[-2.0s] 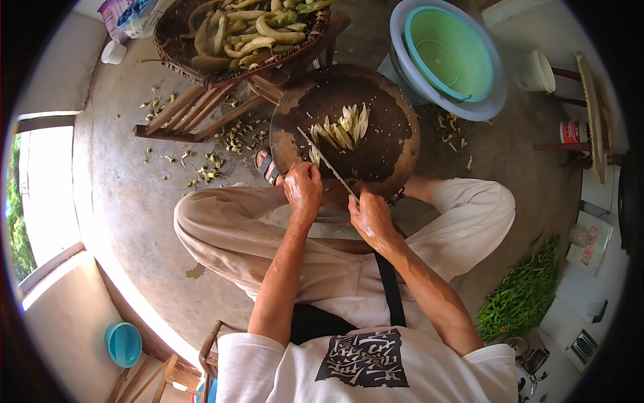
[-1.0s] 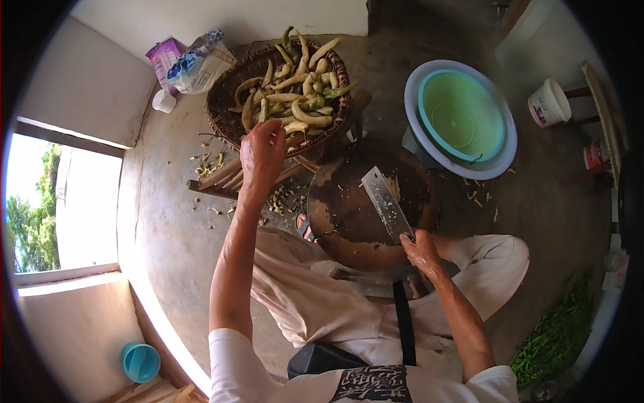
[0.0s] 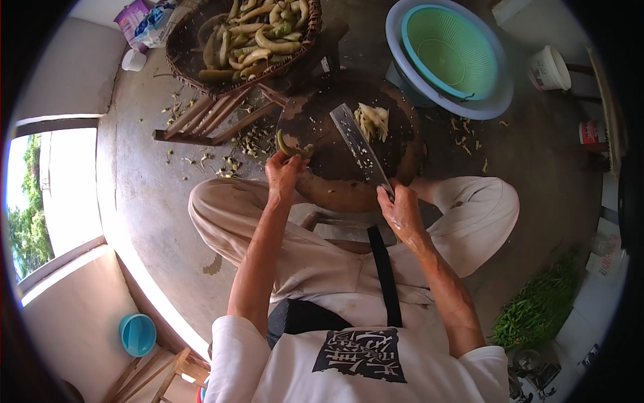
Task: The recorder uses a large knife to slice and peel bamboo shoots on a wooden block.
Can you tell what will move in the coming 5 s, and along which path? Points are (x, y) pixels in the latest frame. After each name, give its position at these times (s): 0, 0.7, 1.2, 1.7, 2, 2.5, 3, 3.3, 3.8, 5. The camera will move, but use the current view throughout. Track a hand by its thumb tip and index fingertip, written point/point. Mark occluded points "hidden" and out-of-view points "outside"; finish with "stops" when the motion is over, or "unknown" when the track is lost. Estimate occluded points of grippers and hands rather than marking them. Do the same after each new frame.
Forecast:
steel cleaver: (358, 145) (342, 171) (332, 167) (347, 155) (377, 157) (354, 158) (352, 164) (348, 149) (354, 171) (343, 153)
curved green pepper: (288, 149) (303, 152) (301, 152) (285, 155) (247, 139) (314, 156) (331, 159) (331, 158) stops
left hand: (297, 154)/(299, 150) (306, 164)/(305, 161) (307, 165)/(304, 162) (291, 167)/(287, 163) (256, 146)/(253, 145) (321, 155)/(320, 152) (332, 161)/(332, 166) (329, 165)/(325, 164) stops
right hand: (380, 189)/(384, 192) (374, 202)/(383, 202) (367, 196)/(375, 196) (375, 197)/(380, 200) (399, 199)/(402, 201) (376, 197)/(383, 202) (373, 202)/(380, 207) (367, 187)/(374, 191) (376, 208)/(384, 213) (367, 189)/(373, 194)

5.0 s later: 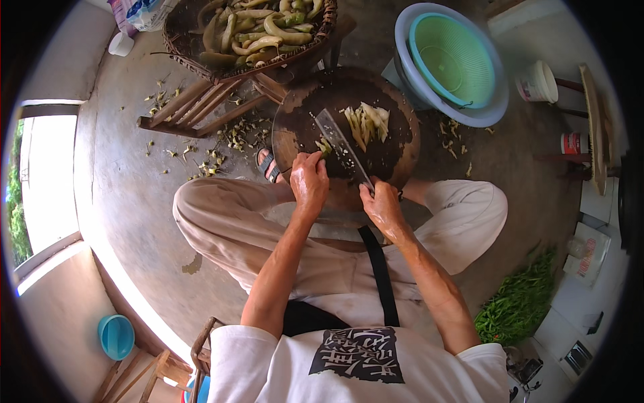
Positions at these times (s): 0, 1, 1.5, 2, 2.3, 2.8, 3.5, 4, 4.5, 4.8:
steel cleaver: (340, 146) (341, 146) (347, 160) (329, 144) (336, 144) (339, 161) (338, 148) (352, 163) (348, 170) (348, 171)
curved green pepper: (323, 147) (315, 157) (320, 145) (320, 147) (322, 150) (316, 153) (321, 156) (319, 144) (313, 143) (312, 143)
left hand: (322, 160)/(319, 152) (321, 170)/(315, 165) (319, 147)/(316, 143) (317, 153)/(316, 152) (327, 161)/(318, 162) (321, 164)/(316, 164) (319, 167)/(316, 165) (323, 162)/(319, 164) (317, 157)/(315, 159) (314, 156)/(311, 157)
right hand: (363, 184)/(368, 189) (366, 188)/(371, 191) (372, 199)/(376, 203) (352, 185)/(357, 185) (358, 185)/(364, 190) (366, 199)/(372, 204) (358, 186)/(361, 188) (376, 204)/(378, 207) (372, 211)/(376, 217) (371, 211)/(376, 220)

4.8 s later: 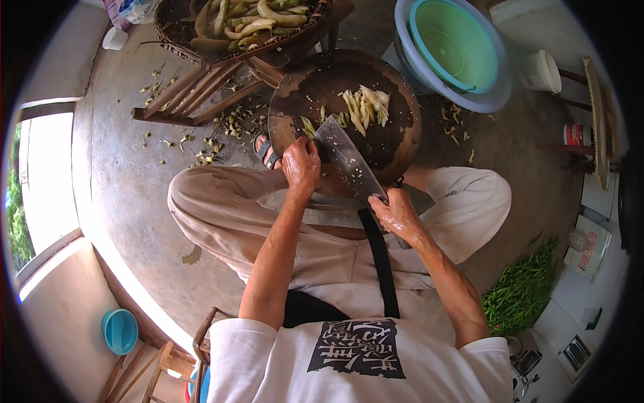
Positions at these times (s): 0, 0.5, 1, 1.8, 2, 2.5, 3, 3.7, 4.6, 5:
steel cleaver: (347, 157) (338, 151) (348, 131) (364, 126) (360, 127) (356, 124) (328, 169) (332, 141) (349, 139) (351, 146)
curved green pepper: (309, 129) (306, 128) (322, 125) hidden hidden hidden hidden hidden hidden hidden
pale yellow pepper: (258, 24) (258, 24) (258, 24) (261, 25) (273, 60) (303, 145) (313, 168) (314, 156) (329, 135) (334, 137)
left hand: (312, 142)/(309, 143) (311, 141)/(309, 143) (310, 135)/(307, 137) (256, 33)/(257, 20) (258, 22)/(255, 13) (300, 133)/(297, 132) (306, 149)/(306, 152) (314, 157)/(309, 157) (329, 141)/(330, 139) (340, 148)/(333, 145)
right hand: (371, 198)/(376, 207) (359, 195)/(368, 207) (370, 173)/(374, 177) (381, 166)/(384, 170) (379, 167)/(382, 171) (378, 168)/(382, 170) (368, 202)/(377, 193) (366, 183)/(369, 183) (370, 181)/(374, 184) (367, 187)/(374, 195)

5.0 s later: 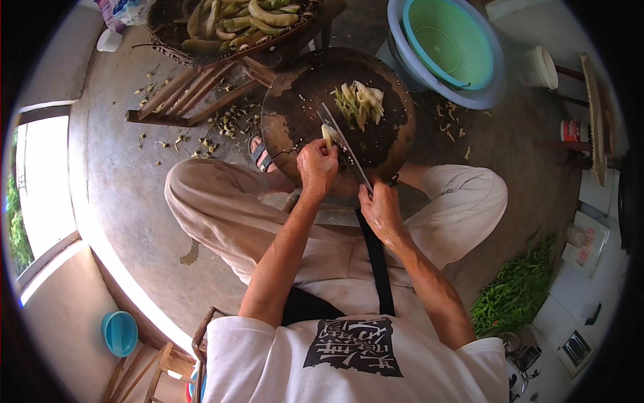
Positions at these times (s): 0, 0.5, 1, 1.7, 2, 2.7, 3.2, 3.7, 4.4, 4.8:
steel cleaver: (344, 144) (337, 123) (351, 142) (335, 139) (354, 127) (353, 125) (341, 144) (331, 145) (336, 143) (339, 152)
pale yellow pepper: (327, 136) (320, 134) (320, 139) (320, 144) (321, 138) (309, 144) (319, 135) (314, 140) (307, 131) (314, 139)
left hand: (334, 147)/(326, 143) (318, 144)/(312, 140) (320, 151)/(316, 146) (314, 148)/(311, 144) (318, 148)/(315, 144) (308, 154)/(303, 146) (314, 145)/(312, 142) (310, 143)/(309, 144) (305, 139)/(300, 136) (310, 144)/(307, 140)
right hand: (361, 185)/(368, 193) (358, 167)/(364, 172) (374, 186)/(376, 190) (358, 182)/(361, 182) (375, 173)/(380, 180) (370, 171)/(374, 177) (368, 184)/(371, 184) (354, 189)/(362, 196) (358, 183)/(364, 188) (364, 194)/(369, 198)

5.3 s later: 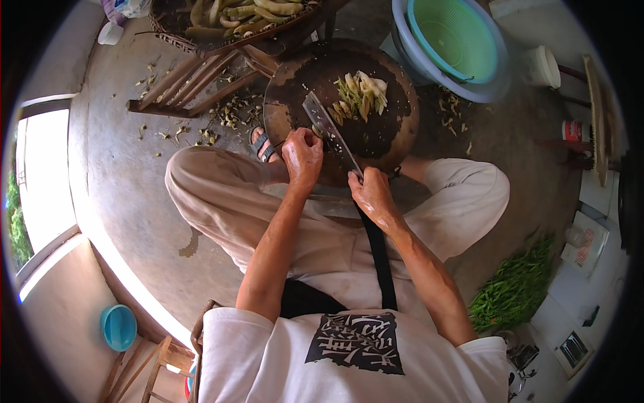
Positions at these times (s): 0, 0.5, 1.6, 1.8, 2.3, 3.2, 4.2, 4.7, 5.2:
steel cleaver: (330, 132) (339, 142) (335, 137) (357, 117) (360, 119) (326, 151) (350, 127) (343, 139) (335, 121)
light green pepper: hidden hidden outside outside outside (267, 133) (288, 102) (315, 123) (314, 129)
left hand: (313, 137)/(309, 136) (311, 128)/(311, 133) (262, 81)/(256, 72) (216, 16)/(211, 8) (221, 8)/outside (292, 148)/(300, 134) (288, 114)/(283, 108) (316, 139)/(315, 127) (317, 146)/(313, 133)
right hand: (351, 174)/(360, 183) (364, 184)/(371, 189) (362, 173)/(365, 178) (379, 158)/(381, 163) (379, 160)/(382, 164) (370, 179)/(378, 174) (374, 166)/(378, 169) (369, 179)/(375, 185) (357, 160)/(362, 164)

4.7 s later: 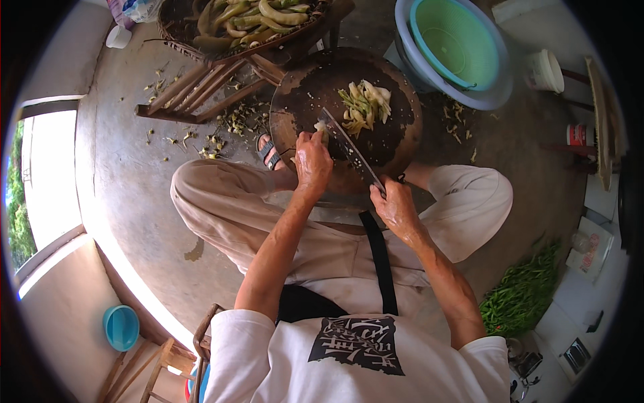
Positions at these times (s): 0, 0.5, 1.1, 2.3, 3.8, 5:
steel cleaver: (348, 146) (341, 128) (350, 151) (329, 133) stops
left hand: (322, 146)/(320, 134) (322, 153)/(319, 140) (328, 143)/(324, 139) (318, 142)/(315, 140) (318, 160)/(314, 152) (325, 149)/(324, 145)
right hand: (372, 186)/(379, 192) (361, 168)/(366, 171) (374, 189)/(379, 195) (356, 176)/(362, 178) (354, 171)/(359, 174) (358, 174)/(366, 180)

